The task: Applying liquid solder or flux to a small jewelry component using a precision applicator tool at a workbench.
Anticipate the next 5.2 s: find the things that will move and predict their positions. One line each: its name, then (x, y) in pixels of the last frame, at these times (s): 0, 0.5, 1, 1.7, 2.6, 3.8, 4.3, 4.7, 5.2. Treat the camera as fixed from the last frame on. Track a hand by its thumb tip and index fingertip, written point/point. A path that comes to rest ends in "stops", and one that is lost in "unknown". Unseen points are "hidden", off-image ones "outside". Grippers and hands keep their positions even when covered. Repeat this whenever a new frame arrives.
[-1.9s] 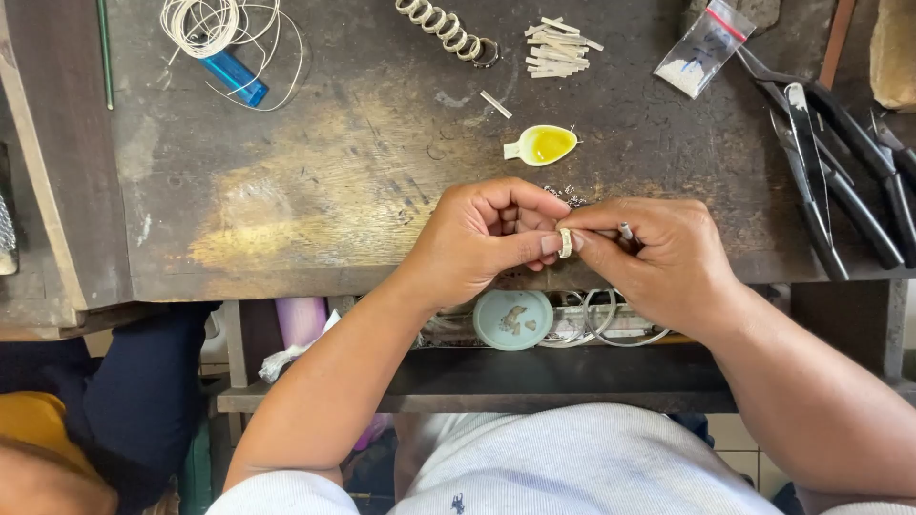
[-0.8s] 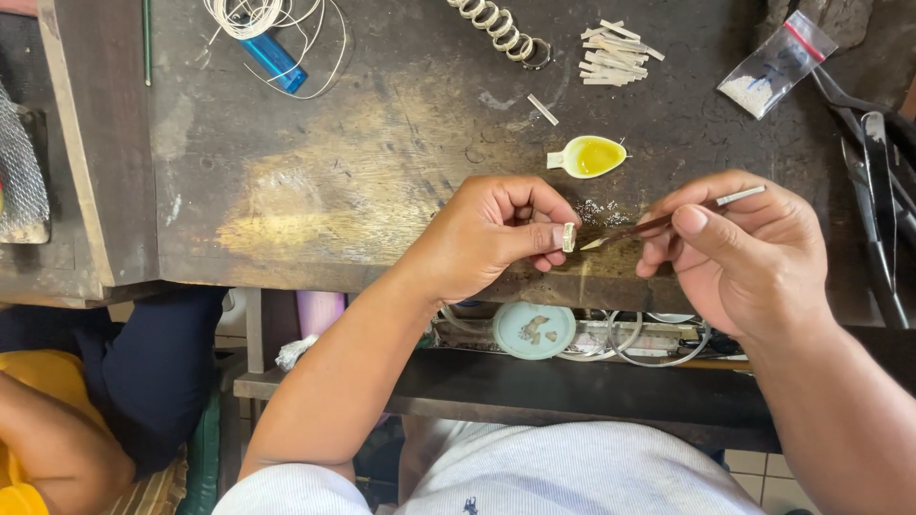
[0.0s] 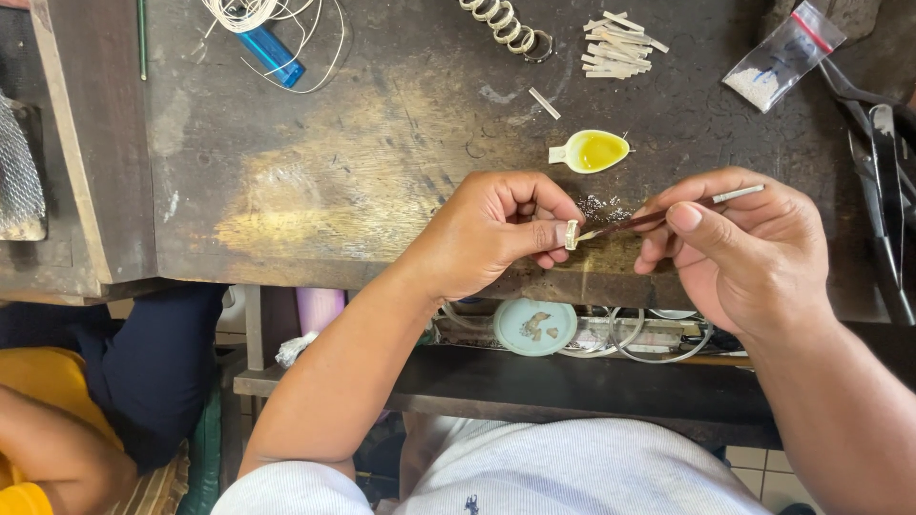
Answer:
thin brown brush with silver end: (671, 213) (673, 212) (671, 213) (672, 213) (686, 205) (672, 212) (726, 149) (697, 135) (697, 133)
right hand: (675, 212)/(661, 208) (679, 210)/(665, 212) (676, 210)/(661, 215) (679, 208)/(661, 211) (695, 198)/(680, 207) (676, 207)/(664, 211) (720, 137)/(707, 146) (692, 121)/(683, 130) (693, 118)/(684, 127)

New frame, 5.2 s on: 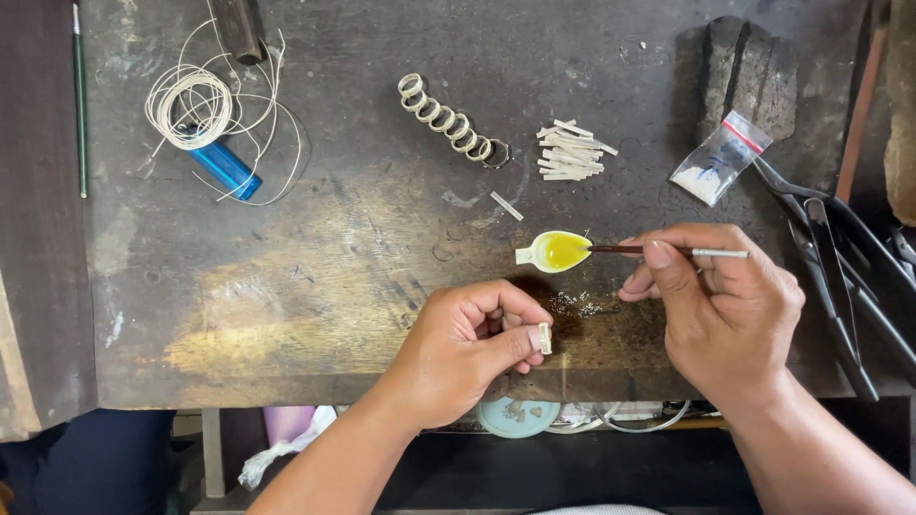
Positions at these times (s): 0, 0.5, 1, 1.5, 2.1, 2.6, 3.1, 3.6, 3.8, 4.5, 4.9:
thin brown brush with silver end: (660, 250) (677, 301) (642, 320) stops
right hand: (655, 238)/(647, 243) (684, 292)/(672, 301) (650, 316)/(636, 318) stops

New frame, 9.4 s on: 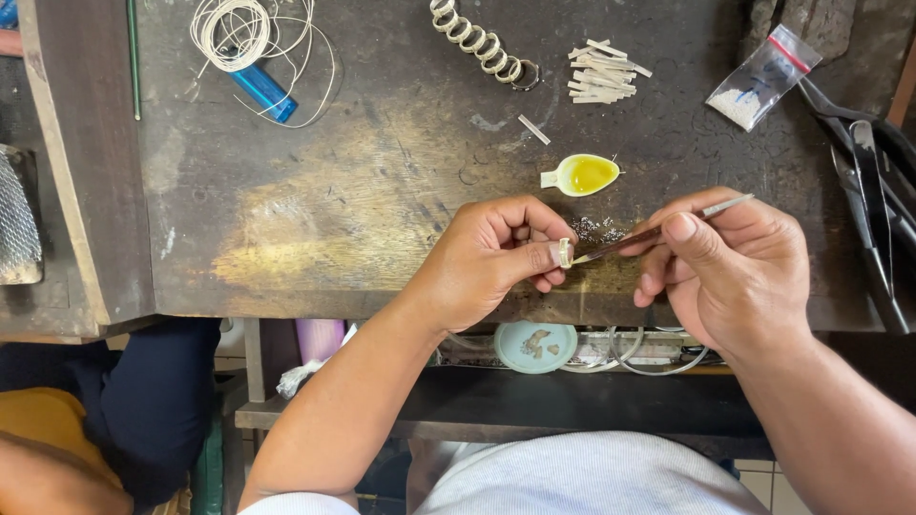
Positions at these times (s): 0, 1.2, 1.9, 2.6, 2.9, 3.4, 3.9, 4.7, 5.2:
thin brown brush with silver end: (663, 229) (663, 230) (662, 230) (672, 222) (672, 221) (666, 223) (660, 225) (661, 225) (694, 215)
left hand: (572, 249)/(569, 246) (568, 250)/(569, 246) (568, 250)/(568, 246) (563, 240)/(565, 232) (562, 240)/(561, 237) (562, 244)/(564, 239) (564, 245)/(565, 241) (566, 245)/(567, 241) (558, 243)/(576, 223)
right hand: (669, 222)/(655, 232) (669, 222)/(655, 231) (667, 225)/(652, 231) (687, 210)/(664, 223) (686, 212)/(666, 223) (679, 213)/(657, 225) (671, 218)/(651, 227) (672, 218)/(650, 227) (708, 204)/(682, 218)

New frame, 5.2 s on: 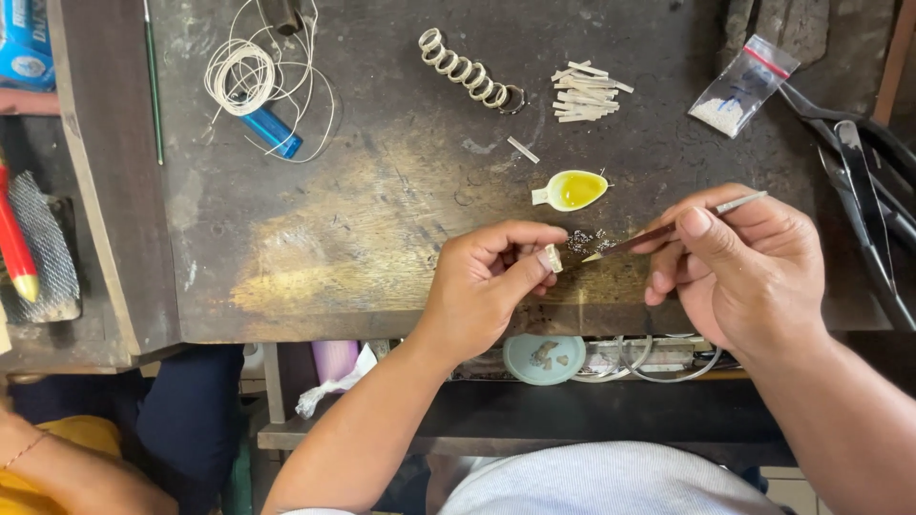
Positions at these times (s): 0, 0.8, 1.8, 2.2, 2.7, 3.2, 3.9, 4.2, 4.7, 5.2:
small silver ring: (552, 259) (564, 247) (567, 258) (577, 260) (580, 261) (581, 261) (578, 261) (578, 260) (579, 262) (559, 247)
thin brown brush with silver end: (674, 226) (684, 227) (697, 222) (684, 229) (679, 234) (681, 233) (689, 232) (689, 231) (682, 233) (703, 208)
left hand: (549, 258)/(565, 239) (563, 264)/(560, 246) (562, 263)/(562, 261) (568, 267)/(570, 263) (569, 265)/(576, 262) (571, 268)/(576, 262) (565, 268)/(574, 261) (563, 271)/(571, 263) (567, 268)/(573, 262) (551, 249)/(554, 253)
right hand: (686, 215)/(665, 229) (695, 217)/(673, 229) (708, 211)/(685, 228) (693, 220)/(680, 232) (685, 228)/(673, 235) (687, 227)/(674, 234) (694, 224)/(683, 231) (693, 223)/(682, 233) (685, 228)/(672, 235) (693, 201)/(687, 201)

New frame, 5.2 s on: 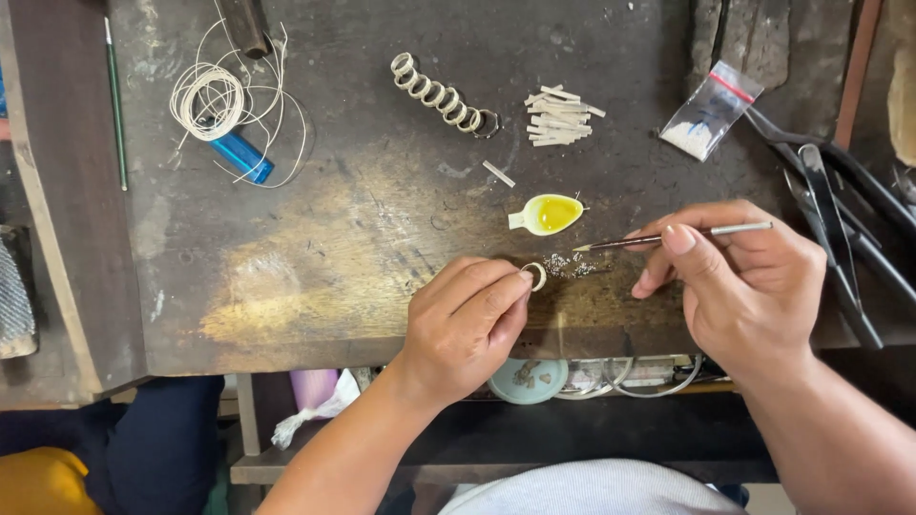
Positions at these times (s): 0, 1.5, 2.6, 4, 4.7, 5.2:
small silver ring: (532, 276) (513, 290) (523, 309) (524, 309) (526, 283) (519, 278)
thin brown brush with silver end: (673, 236) (657, 223) (616, 281) (619, 282) (640, 212) (631, 210)
left hand: (525, 278)/(528, 283) (510, 281)/(512, 274) (520, 291)/(522, 291) (523, 289)/(525, 289) (525, 284)/(515, 280) (517, 277)/(511, 274)
right hand: (663, 230)/(657, 229) (665, 216)/(655, 219) (622, 282)/(607, 280) (618, 279)/(606, 282) (634, 207)/(631, 205) (622, 205)/(623, 204)

